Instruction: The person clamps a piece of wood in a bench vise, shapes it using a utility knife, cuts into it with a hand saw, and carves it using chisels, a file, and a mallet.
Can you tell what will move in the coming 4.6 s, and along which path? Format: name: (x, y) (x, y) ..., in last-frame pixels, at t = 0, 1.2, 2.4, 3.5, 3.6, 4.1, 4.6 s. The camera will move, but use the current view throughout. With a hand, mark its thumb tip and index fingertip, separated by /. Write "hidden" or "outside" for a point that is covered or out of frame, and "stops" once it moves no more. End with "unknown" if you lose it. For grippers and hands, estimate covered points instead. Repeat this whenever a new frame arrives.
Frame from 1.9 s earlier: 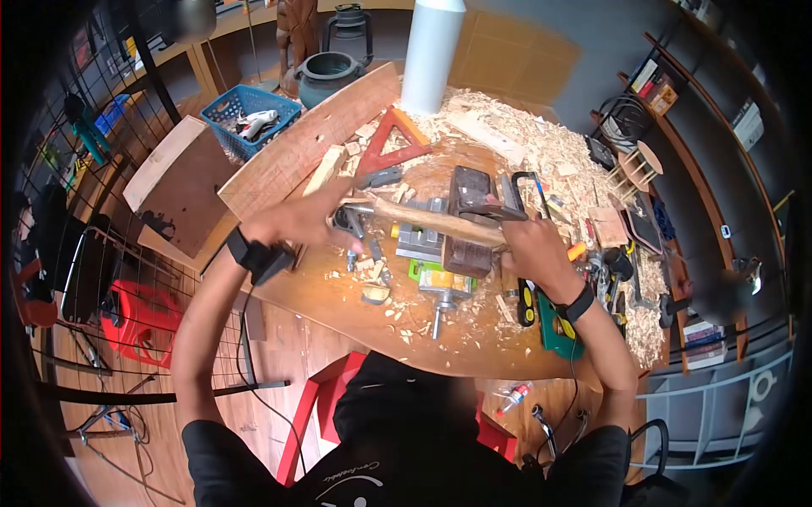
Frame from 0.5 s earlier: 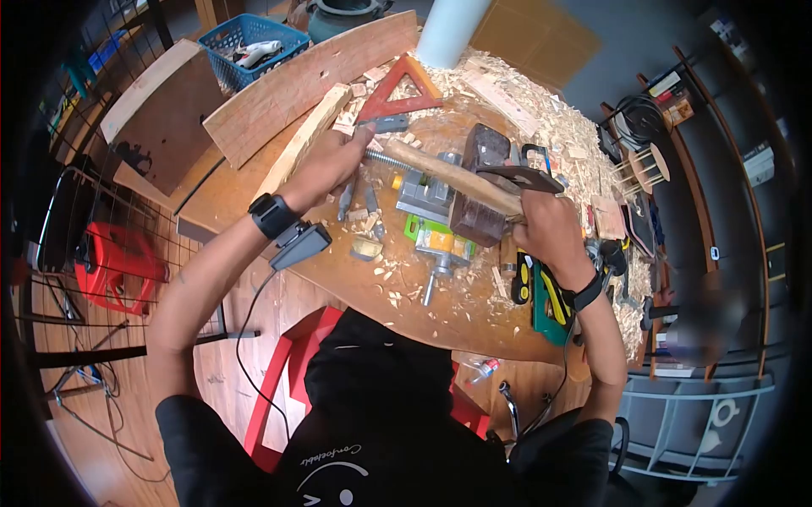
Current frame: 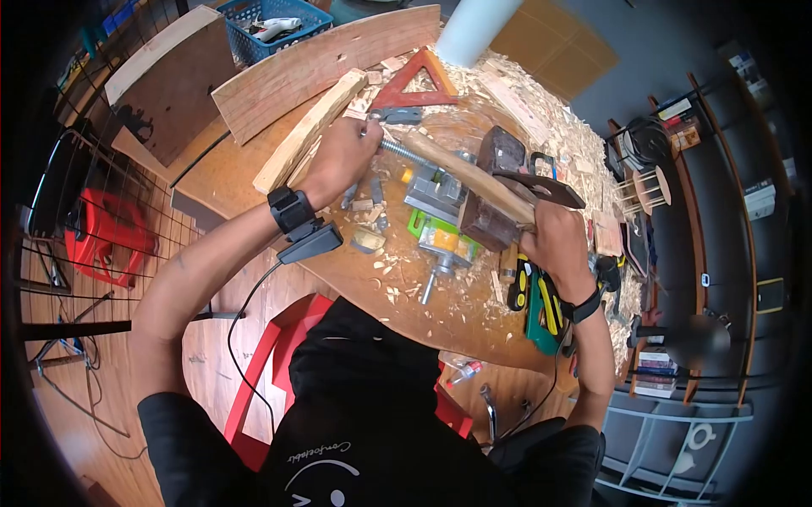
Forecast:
left hand: (379, 122)/(372, 151) (368, 135)/(355, 125) (396, 126)/(359, 158) (371, 123)/(361, 125) (368, 127)/(355, 132) (360, 175)/(353, 176) (379, 107)/(385, 120)
right hand: (532, 230)/(540, 221) (531, 228)/(538, 219) (538, 227)/(530, 202) (525, 222)/(518, 186) stops

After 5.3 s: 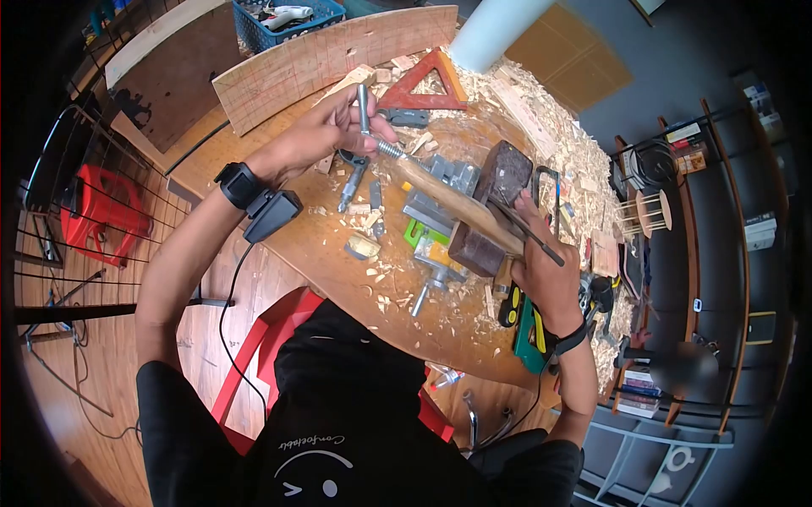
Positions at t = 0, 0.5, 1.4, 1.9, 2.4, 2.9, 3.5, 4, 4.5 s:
wooden hand plane with crossbar handle: (491, 209) (491, 209) (488, 221) (489, 233) (488, 232) (491, 230) (488, 247) (498, 234) (498, 227)
metal bench vise with screw handle: (438, 204) (438, 202) (442, 203) (452, 234) stops
left hand: (374, 141)/(377, 116) (357, 152)/(363, 147) (367, 176)/(397, 148) (418, 235)/(482, 165) (422, 227)/(464, 170) (429, 213)/(466, 173) (411, 249)/(467, 181) (416, 236)/(465, 178) (427, 231)/(474, 171)
right hand: (526, 247)/(523, 205) (528, 250)/(522, 205) (520, 273)/(520, 218) (521, 276)/(517, 234) (522, 266)/(521, 233) (525, 262)/(521, 226) (526, 276)/(522, 237) (530, 262)/(531, 229) (528, 261)/(533, 223)

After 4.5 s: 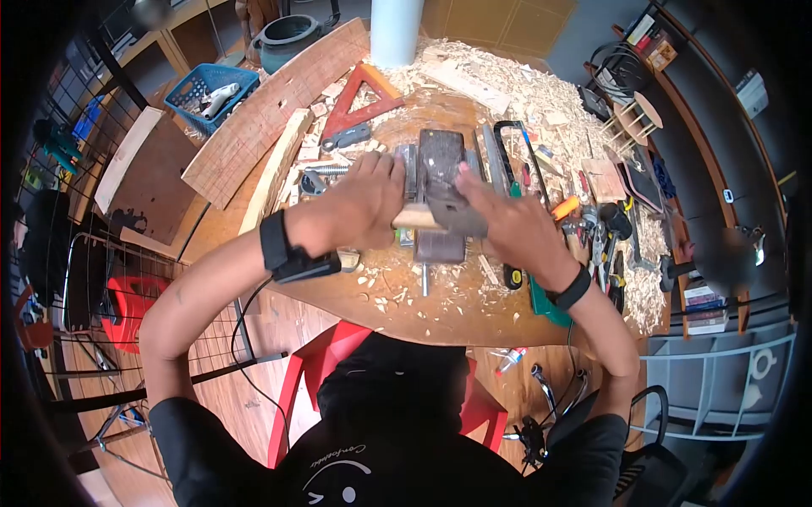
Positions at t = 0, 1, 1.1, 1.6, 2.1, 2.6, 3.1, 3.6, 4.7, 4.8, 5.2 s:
wooden hand plane with crossbar handle: (440, 196) (443, 171) (443, 180) (446, 198) (444, 196) (445, 190) (450, 186) (451, 186) (450, 183) (449, 178) (452, 158)
left hand: (378, 226)/(400, 157) (397, 194)/(410, 151) (396, 202)/(412, 152) (396, 232)/(407, 154) (398, 231)/(421, 141) (393, 216)/(425, 131) (407, 217)/(427, 131) (405, 212)/(424, 129) (410, 213)/(429, 132) (414, 208)/(432, 128) (423, 182)/(449, 138)
right hand: (486, 215)/(469, 178) (481, 188)/(464, 149) (487, 205)/(470, 165) (499, 240)/(471, 164) (498, 237)/(457, 150) (488, 222)/(452, 140) (490, 213)/(455, 139) (497, 210)/(451, 135) (498, 206)/(448, 131) (492, 209)/(442, 133) (485, 186)/(452, 141)

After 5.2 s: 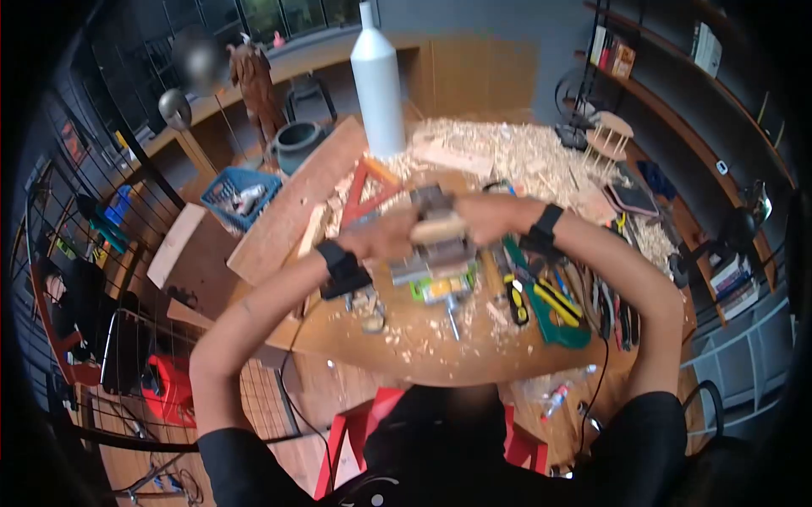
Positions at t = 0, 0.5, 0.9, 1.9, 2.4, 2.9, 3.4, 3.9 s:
wooden hand plane with crossbar handle: (439, 226) (445, 183) (498, 171) (590, 226) (615, 244) (614, 245) (635, 257) (676, 253)
left hand: (419, 249)/(434, 210) (412, 200)/(428, 173) (399, 214)/(407, 188) (444, 222)/(433, 220) (422, 204)/(428, 207) (418, 221)/(422, 218) (385, 269)/(408, 227) (366, 284)/(374, 243)
right hand: (469, 242)/(437, 213) (486, 189)/(474, 175) (528, 186)/(523, 175) (599, 248)/(592, 236) (615, 276)/(608, 259) (622, 284)/(629, 269) (636, 299)/(624, 279) (677, 292)/(680, 279)

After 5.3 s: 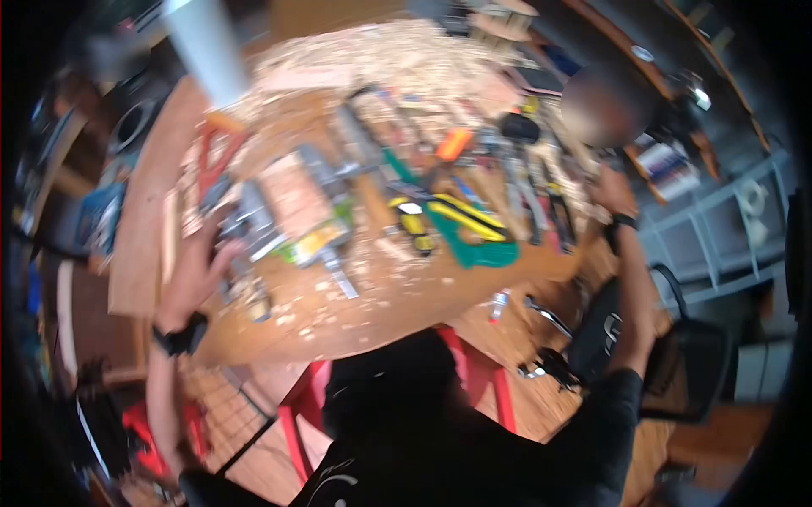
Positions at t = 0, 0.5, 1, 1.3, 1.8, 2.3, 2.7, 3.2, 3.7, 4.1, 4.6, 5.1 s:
small flat wood block: (294, 196) (294, 196) (294, 196) (294, 196) (291, 173) (298, 163) (289, 168) (288, 187) (278, 188) (284, 180) (297, 189) (297, 167)
metal bench vise with screw handle: (274, 215) (274, 216) (283, 213) (277, 214) (261, 219) (258, 218) (264, 217) (269, 215) (258, 219) (273, 212) (268, 215) (276, 212)
left hand: (238, 245)/(229, 209) (216, 209)/(224, 217) (211, 202)/(223, 232) (185, 220)/(214, 232) (175, 273)/(186, 259) (199, 269)/(196, 254) (196, 275)/(192, 246) (190, 272)/(191, 244) (156, 252)/(177, 242) (207, 264)/(201, 238) (201, 273)/(217, 272) (193, 245)/(200, 227)
right hand: (590, 185)/(599, 176) (594, 190)/(604, 178) (567, 185)/(571, 175) (350, 208)/(367, 220) (313, 208)/(331, 215) (318, 211)/(330, 188) (316, 211)/(322, 190) (310, 239)/(311, 212) (298, 239)/(305, 210) (296, 228)/(310, 207) (313, 216)/(328, 199) (318, 136)/(319, 123)

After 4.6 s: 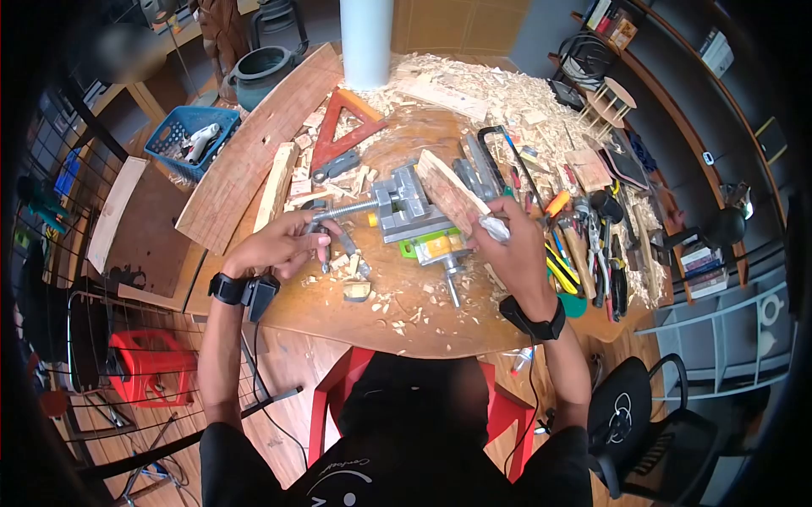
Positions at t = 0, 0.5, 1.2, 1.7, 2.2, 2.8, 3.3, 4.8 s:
small flat wood block: (453, 195) (466, 178) (446, 174) (450, 181) (461, 182) (459, 187) stops
left hand: (329, 233)/(337, 239) (328, 203)/(331, 190) (325, 229)/(335, 222) (332, 252)/(347, 217) (311, 197)/(319, 181) (317, 208)/(337, 209) (323, 202)/(324, 191) (328, 210)/(302, 168)
right hand: (470, 224)/(484, 215) (510, 164)/(506, 153) (447, 139)/(459, 135) (439, 155)/(446, 146) (449, 155)/(454, 131) (446, 156)/(439, 130) (443, 144)/(446, 131) (448, 142)/(439, 131)

